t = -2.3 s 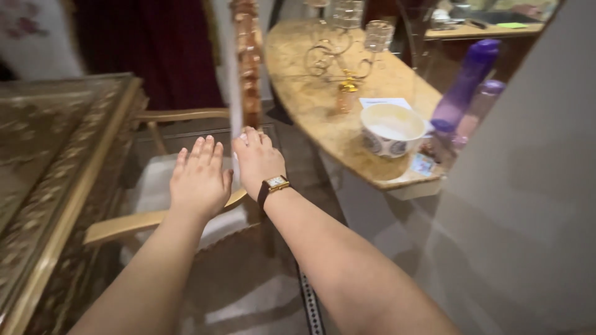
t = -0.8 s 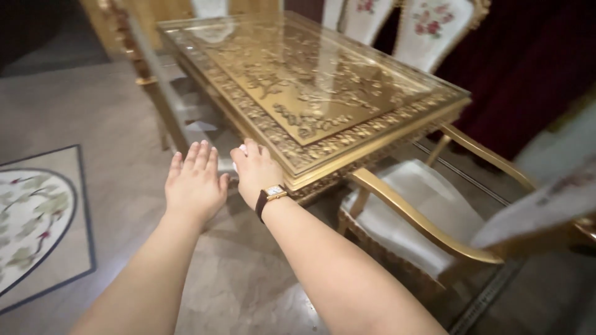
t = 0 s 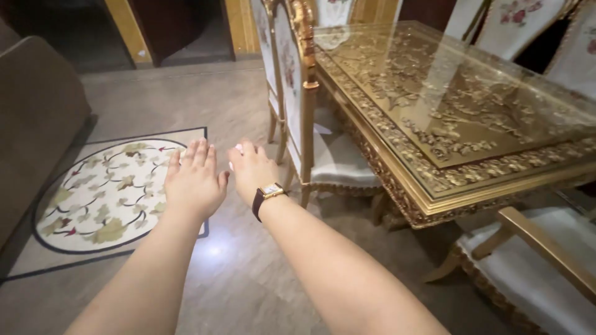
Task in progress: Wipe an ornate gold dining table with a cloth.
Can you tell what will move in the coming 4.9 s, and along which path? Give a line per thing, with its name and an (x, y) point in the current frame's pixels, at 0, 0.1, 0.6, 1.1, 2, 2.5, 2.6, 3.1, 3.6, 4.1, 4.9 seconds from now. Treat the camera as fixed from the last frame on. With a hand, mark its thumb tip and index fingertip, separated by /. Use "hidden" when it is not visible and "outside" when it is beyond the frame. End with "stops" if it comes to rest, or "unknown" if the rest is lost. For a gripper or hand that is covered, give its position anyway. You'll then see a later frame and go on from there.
pink and white striped cloth: (239, 149) (227, 149) (216, 128) (204, 117) (162, 90) (168, 75) (172, 72) (187, 61) (184, 46) (169, 37) (167, 25)
left hand: (224, 173)/(209, 146) (215, 172)/(200, 145) (205, 151)/(189, 129) (201, 138)/(184, 119) (155, 108)/(144, 89) (162, 92)/(151, 77) (167, 90)/(155, 75) (182, 80)/(172, 67) (179, 63)/(171, 50) (163, 51)/(157, 39) (163, 38)/(155, 27)
right hand: (234, 167)/(233, 158) (222, 166)/(221, 158) (213, 146)/(211, 139) (206, 132)/(199, 125) (160, 103)/(157, 94) (167, 88)/(164, 81) (171, 85)/(168, 76) (187, 74)/(183, 65) (182, 55)/(180, 49) (168, 44)/(167, 40) (165, 33)/(165, 29)

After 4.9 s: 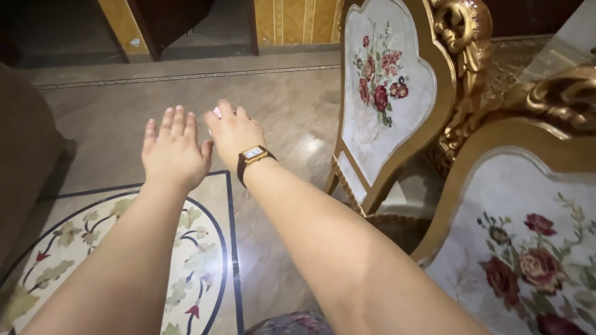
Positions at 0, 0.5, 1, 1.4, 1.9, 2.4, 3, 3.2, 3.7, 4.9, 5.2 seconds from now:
pink and white striped cloth: (217, 114) (209, 170) (191, 124) (182, 95) (220, 56) (249, 24) (272, 10) outside outside outside outside
left hand: (207, 142)/(189, 112) (194, 213)/(170, 174) (176, 162)/(155, 123) (169, 128)/(155, 92) (209, 84)/(198, 54) (240, 48)/(228, 22) (263, 31)/(255, 8) (259, 18)/outside outside outside outside
right hand: (214, 133)/(212, 122) (203, 195)/(199, 180) (188, 147)/(183, 134) (177, 114)/(176, 102) (215, 75)/(214, 64) (245, 45)/(243, 30) (267, 25)/(267, 17) (264, 10)/(265, 3) outside outside outside

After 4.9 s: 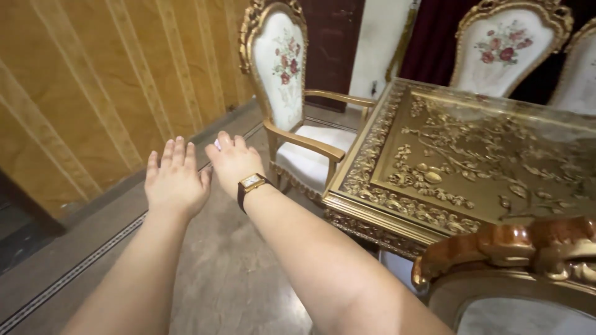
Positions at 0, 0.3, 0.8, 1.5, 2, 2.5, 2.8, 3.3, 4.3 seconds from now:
pink and white striped cloth: (218, 145) (247, 136) (263, 107) (316, 100) (369, 91) (414, 112) (424, 115) (427, 109) (427, 131)
left hand: (209, 169)/(188, 142) (236, 155)/(223, 130) (248, 125)/(243, 103) (303, 120)/(304, 100) (356, 111)/(358, 93) (401, 127)/(401, 116) (418, 123)/(424, 121) (428, 105)/(428, 107) (434, 122)/(437, 120)
right hand: (216, 165)/(213, 153) (243, 151)/(242, 139) (259, 124)/(258, 113) (306, 117)/(310, 102) (358, 105)/(362, 93) (402, 119)/(406, 113) (422, 107)/(427, 107) (436, 104)/(439, 113) (431, 126)/(442, 125)

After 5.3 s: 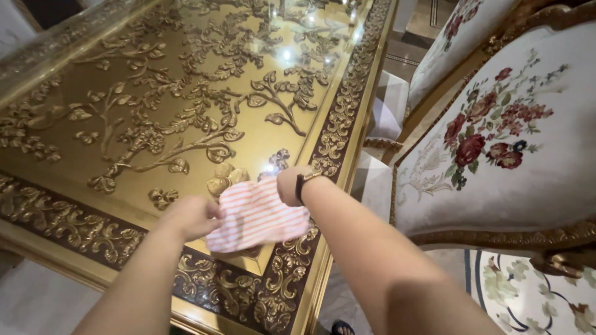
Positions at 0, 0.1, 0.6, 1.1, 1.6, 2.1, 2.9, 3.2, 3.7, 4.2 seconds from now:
pink and white striped cloth: (257, 214) (257, 218) (277, 210) (273, 218) (264, 212) (247, 163) (226, 102) (204, 101) (146, 156) (119, 206)
left hand: (216, 225)/(219, 219) (225, 213)/(231, 210) (244, 183)/(247, 175) (254, 205)/(249, 198) (231, 161)/(224, 148) (222, 179)/(205, 164) (205, 131)/(185, 120) (181, 124)/(161, 111) (112, 179)/(84, 172) (85, 236)/(51, 236)
right hand: (291, 195)/(294, 196) (283, 200)/(284, 205) (252, 225)/(245, 201) (250, 245)/(243, 212) (246, 232)/(235, 198) (224, 182)/(215, 156) (202, 114)/(199, 92) (179, 110)/(187, 89) (121, 179)/(114, 151) (97, 239)/(78, 208)

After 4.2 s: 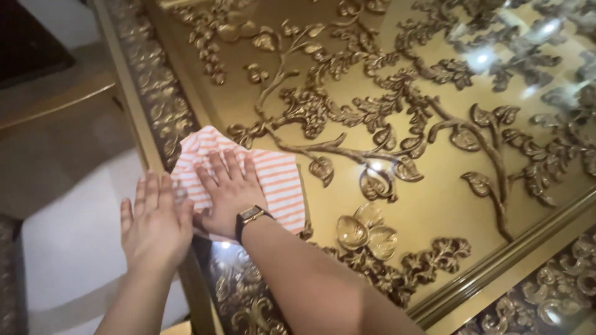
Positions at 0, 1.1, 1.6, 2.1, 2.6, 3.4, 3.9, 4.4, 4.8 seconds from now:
pink and white striped cloth: (237, 186) (198, 102) (340, 106) (310, 181) (278, 269) outside (414, 325) (368, 273) (330, 266)
left hand: (189, 200)/(164, 176) (172, 127)/(155, 108) (261, 125)/(242, 103) (266, 196)/(243, 168) (237, 295)/(215, 264) outside outside/(309, 322) (309, 297)/(289, 254) (293, 278)/(275, 240)
right hand: (196, 214)/(201, 163) (164, 117)/(166, 80) (302, 109)/(326, 77) (265, 200)/(287, 150) (242, 305)/(235, 249) outside outside/(382, 279) (317, 281)/(349, 228) (295, 286)/(299, 234)

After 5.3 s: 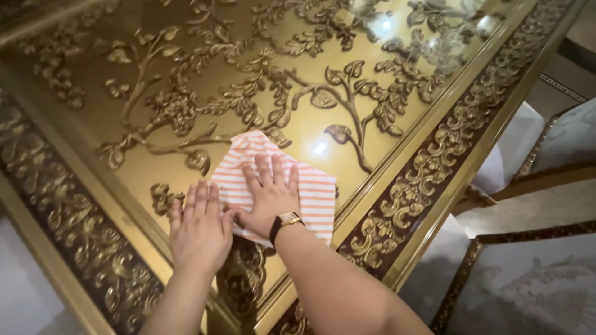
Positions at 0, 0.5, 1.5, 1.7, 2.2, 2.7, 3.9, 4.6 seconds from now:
pink and white striped cloth: (272, 189) (287, 128) (280, 33) (296, 17) outside (408, 5) (242, 2) outside
left hand: (230, 210)/(211, 184) (252, 149)/(233, 124) (261, 46)/(249, 29) (276, 35)/(262, 18) (319, 26)/(307, 9) (329, 9)/outside outside (308, 3)/outside
right hand: (229, 209)/(246, 162) (252, 145)/(265, 106) (261, 39)/(261, 11) (272, 19)/outside outside outside (231, 16)/outside outside

